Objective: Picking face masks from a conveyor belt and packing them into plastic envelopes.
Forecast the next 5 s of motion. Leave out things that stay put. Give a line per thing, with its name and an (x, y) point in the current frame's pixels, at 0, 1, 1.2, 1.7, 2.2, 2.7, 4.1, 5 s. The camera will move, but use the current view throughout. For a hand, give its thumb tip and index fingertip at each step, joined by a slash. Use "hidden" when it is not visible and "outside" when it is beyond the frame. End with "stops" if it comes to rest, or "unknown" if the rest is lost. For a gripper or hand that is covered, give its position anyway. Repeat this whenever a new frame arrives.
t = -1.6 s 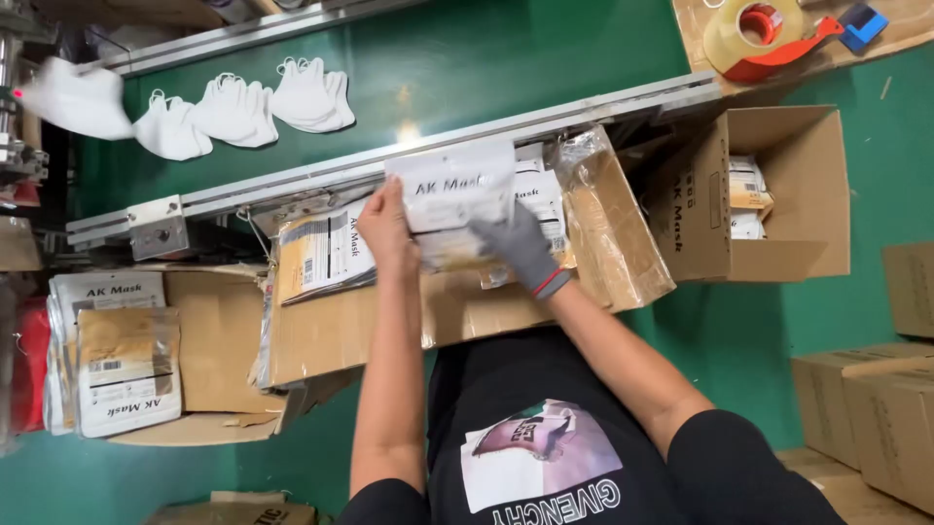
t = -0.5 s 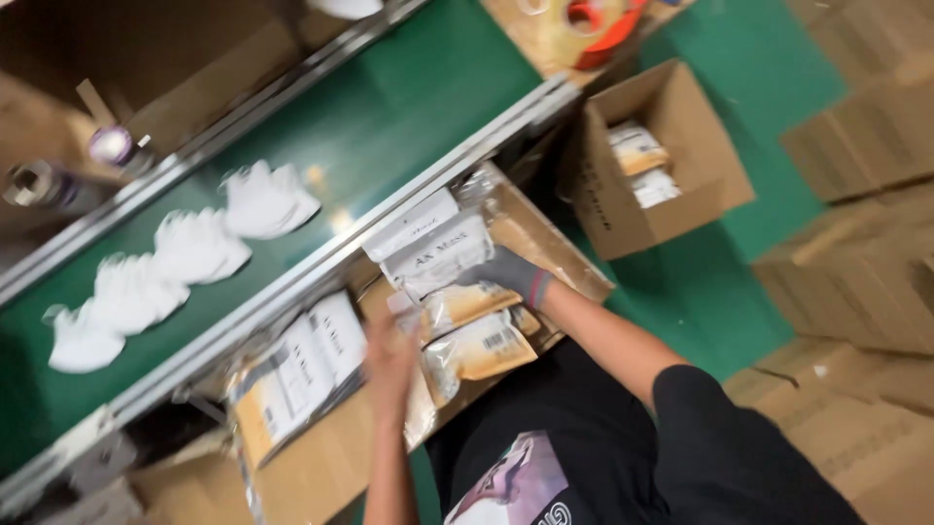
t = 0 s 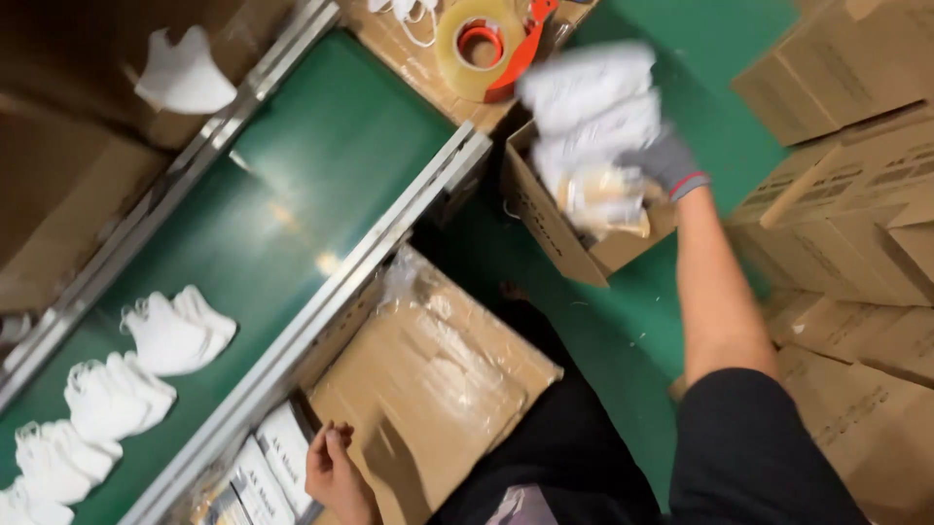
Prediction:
bunch of filled AK Mask packets: (591, 139) (575, 185) (583, 198) (576, 231) (579, 205) (592, 210) (578, 256) (593, 233)
open AK Mask cardboard box: (584, 219) (584, 219) (584, 219) (599, 223) (612, 205) (611, 210) (591, 268) (617, 240)
left hand: (331, 433)/(330, 424) (564, 207)/(547, 150) (563, 204)/(545, 155) (575, 230)/(545, 219) (579, 232)/(593, 214) (577, 240)/(578, 229) (554, 300)/(549, 297) (574, 273)/(566, 210)
right hand: (619, 162)/(625, 125) (571, 212)/(605, 187) (617, 250)/(647, 245) (571, 205)/(600, 203) (577, 180)/(593, 196) (576, 179)/(578, 176) (572, 265)/(576, 253) (601, 207)/(599, 196)

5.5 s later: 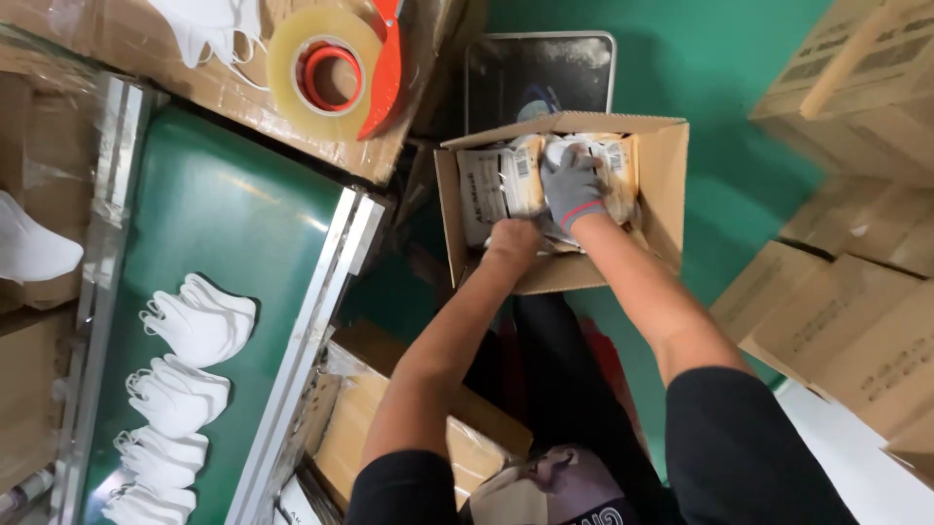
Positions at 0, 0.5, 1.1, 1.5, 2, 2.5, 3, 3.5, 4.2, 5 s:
bunch of filled AK Mask packets: (543, 187) (525, 197) stops
open AK Mask cardboard box: (562, 201) (539, 234) (549, 153) (587, 133) (560, 130) stops
stack of white face masks: (201, 321) (201, 321) (201, 321) (201, 321) (201, 321) (106, 295) (153, 412) (193, 359) (193, 454) outside
left hand: (521, 243)/(520, 240) (509, 260)/(508, 245) (461, 249)/(422, 223) (440, 303)/(402, 268) (314, 476)/(304, 462) (267, 478)/(261, 470) (265, 359)/(241, 366) (208, 401)/(175, 431) (233, 399)/(214, 399) (317, 491)/(316, 489)
right hand: (559, 182)/(546, 161) (528, 187)/(540, 158) (648, 191)/(696, 153) (635, 236)/(672, 220) (293, 247)/(281, 217) (147, 261)/(161, 197) (171, 364)/(166, 311) (240, 295)/(212, 235) (239, 399)/(179, 356) (219, 463)/(199, 424)

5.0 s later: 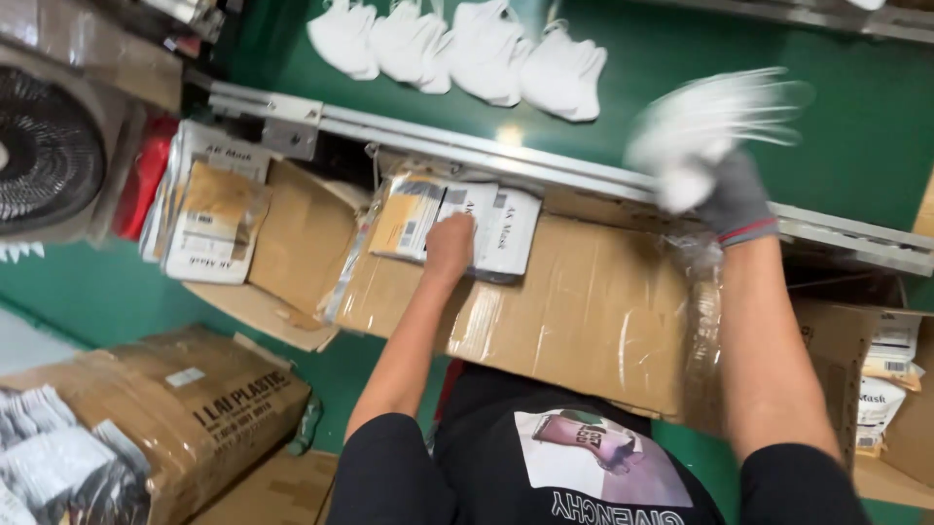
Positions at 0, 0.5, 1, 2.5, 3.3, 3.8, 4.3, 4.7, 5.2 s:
stack of white face masks: (693, 134) (602, 209) (476, 219) hidden hidden hidden hidden hidden hidden
AK Mask plastic envelope: (489, 226) (500, 220) (452, 227) (535, 282) (644, 242) stops
stack of white face masks: (562, 76) (562, 76) (562, 76) (562, 76) (632, 98) (717, 52) (684, 62) (634, 65) (534, 94)
left hand: (469, 217)/(468, 216) (490, 209)/(489, 206) (486, 241)/(486, 236) (540, 229)/(533, 224) (592, 102)/(584, 95) (737, 96)/(728, 94) (695, 98)/(696, 82) (573, 60)/(560, 63) (534, 86)/(517, 62)
right hand: (693, 154)/(692, 124) (622, 217)/(641, 190) (505, 216)/(496, 206) (544, 237)/(563, 240) (641, 93)/(698, 81) (723, 53)/(738, 31) (696, 67)/(700, 54) (687, 9)/(671, 1) (554, 98)/(557, 40)

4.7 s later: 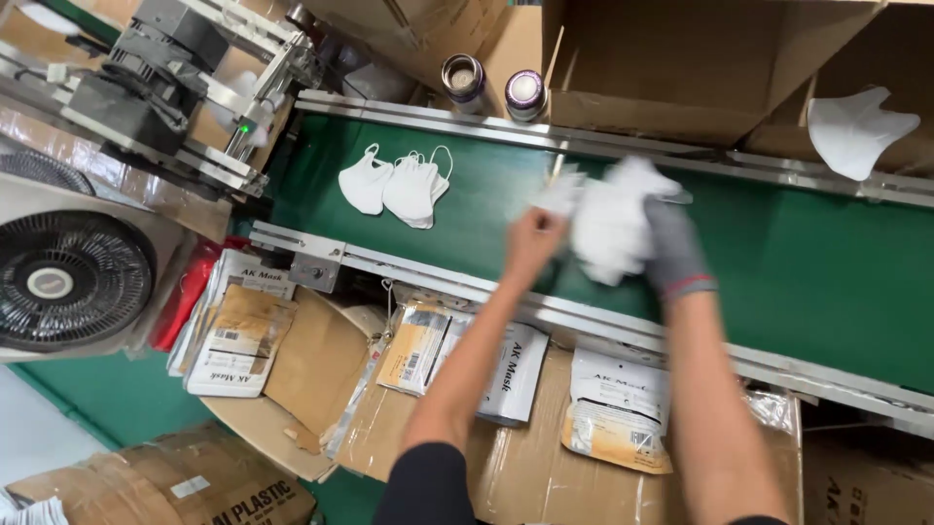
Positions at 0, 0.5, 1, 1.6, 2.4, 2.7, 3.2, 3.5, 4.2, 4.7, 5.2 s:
stack of white face masks: (616, 222) (524, 240) (522, 267) (533, 302) (506, 371) (515, 437) (514, 445) hidden hidden hidden hidden
AK Mask plastic envelope: (426, 350) (426, 350) (426, 350) (437, 351) (438, 386) (443, 415) (498, 383) (457, 435) (478, 496) (468, 485) (613, 459)
left hand: (558, 221)/(548, 221) (520, 246)/(505, 225) (527, 281)/(515, 235) (483, 340)/(485, 340) (491, 348)/(486, 343) (522, 363)/(515, 365) (473, 367)/(460, 345) (499, 409)/(561, 405) (509, 383)/(507, 377) (476, 376)/(477, 372) (513, 352)/(515, 345)
right hand: (648, 199)/(637, 188) (539, 255)/(542, 206) (540, 272)/(537, 230) (557, 299)/(561, 281) (521, 351)/(531, 329) (520, 378)/(540, 358) (577, 357)/(576, 342) (550, 376)/(556, 350) (537, 425)/(559, 408) (546, 426)/(567, 429) (644, 423)/(663, 413)

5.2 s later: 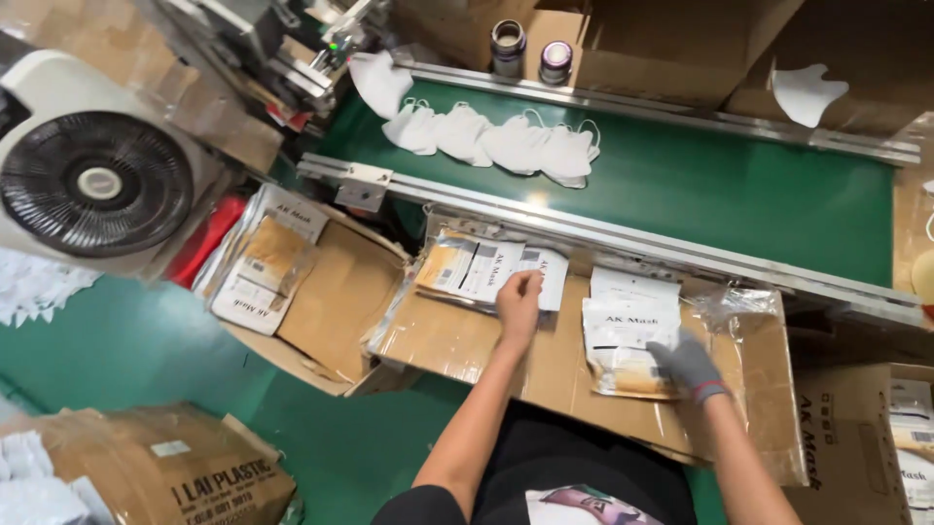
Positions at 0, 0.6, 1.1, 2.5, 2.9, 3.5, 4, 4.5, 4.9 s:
AK Mask plastic envelope: (632, 347) (627, 299) stops
stack of white face masks: (566, 153) (561, 167) (583, 144) (634, 134) (552, 141) (547, 176) (575, 206) (574, 214) (539, 218)
AK Mask plastic envelope: (470, 270) (470, 270) (470, 270) (470, 270) (470, 270) (470, 270) (463, 284) (466, 253) (495, 214)
left hand: (539, 275)/(539, 273) (538, 179)/(527, 174) (557, 162)/(554, 154) (477, 145)/(471, 150) (541, 174)/(530, 155) (549, 210)/(539, 167) (496, 297)/(487, 298) (491, 248)/(491, 250) (505, 224)/(503, 223)
right hand: (648, 345)/(662, 341) (558, 179)/(593, 184) (589, 154)/(589, 149) (635, 151)/(644, 133) (562, 157)/(572, 122) (546, 217)/(557, 172) (587, 198)/(587, 194) (580, 224)/(586, 212) (552, 223)/(547, 222)

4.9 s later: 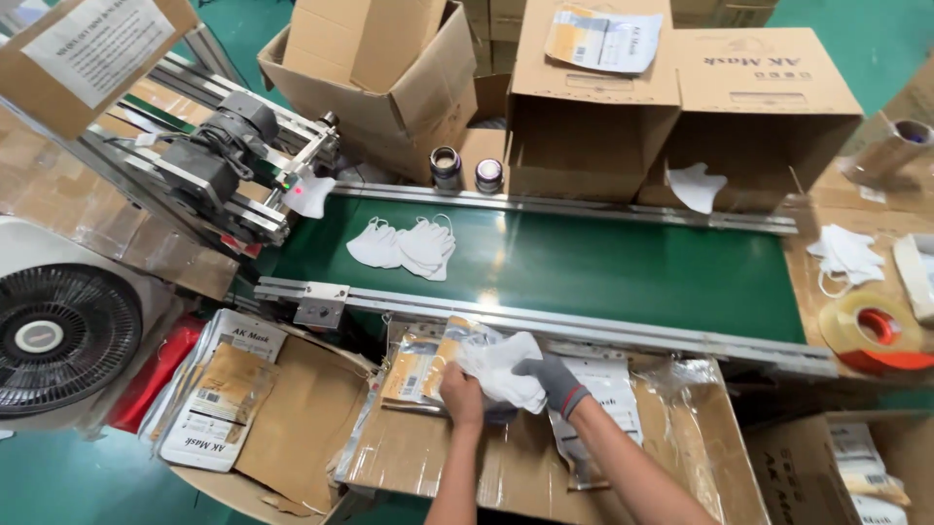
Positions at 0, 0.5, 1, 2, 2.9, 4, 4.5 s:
AK Mask plastic envelope: (601, 416) (601, 416) (601, 416) (601, 416) (610, 481) (616, 476) (616, 476)
stack of white face masks: (504, 367) (552, 363) hidden hidden hidden hidden hidden
AK Mask plastic envelope: (460, 362) (526, 358) (559, 366) (572, 454) (795, 414) (608, 415) (608, 415)
stack of white face masks: (426, 248) (426, 248) (426, 248) (426, 248) (426, 248) (426, 248) (583, 201)
left hand: (470, 371)/(469, 369) (554, 384)/(540, 382) (548, 406)/(551, 403) (561, 384)/(555, 387) (616, 503)/(606, 467) (551, 338)/(536, 323) (546, 287)/(523, 259)
right hand: (518, 367)/(513, 364) (553, 373)/(557, 363) (572, 375)/(569, 351) (565, 391)/(577, 394) (793, 430)/(804, 398) (623, 316)/(635, 327) (599, 291)/(607, 279)

